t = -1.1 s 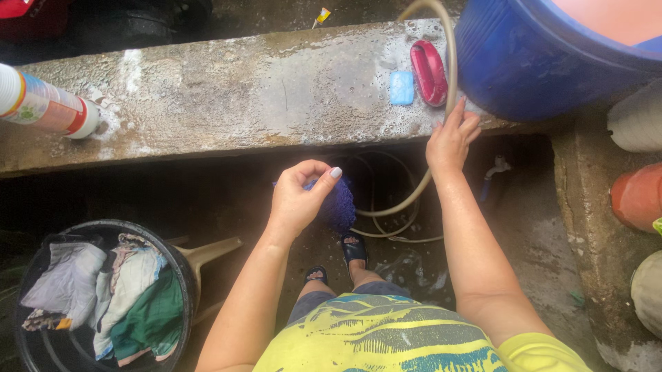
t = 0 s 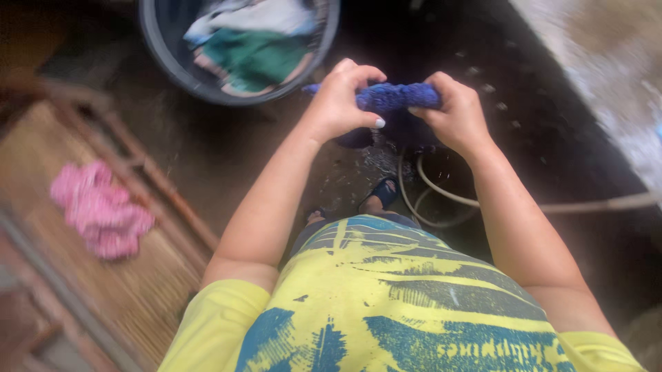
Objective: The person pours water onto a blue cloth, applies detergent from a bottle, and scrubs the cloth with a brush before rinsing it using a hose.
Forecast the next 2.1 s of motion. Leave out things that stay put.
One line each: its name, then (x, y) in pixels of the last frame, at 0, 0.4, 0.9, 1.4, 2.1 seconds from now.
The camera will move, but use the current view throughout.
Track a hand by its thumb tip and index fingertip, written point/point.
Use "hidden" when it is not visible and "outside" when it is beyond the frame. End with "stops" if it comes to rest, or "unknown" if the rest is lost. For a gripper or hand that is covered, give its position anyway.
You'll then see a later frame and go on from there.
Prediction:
blue knitted cloth: (393, 107) (344, 140) (330, 230) (325, 308) (332, 307)
left hand: (380, 121)/(381, 84) (329, 135)/(319, 123) (307, 225)/(296, 224) (298, 314)/(286, 312) (338, 306)/(310, 310)
right hand: (411, 112)/(420, 96) (354, 133)/(357, 113) (324, 219)/(321, 202) (321, 309)/(311, 296) (344, 288)/(325, 281)

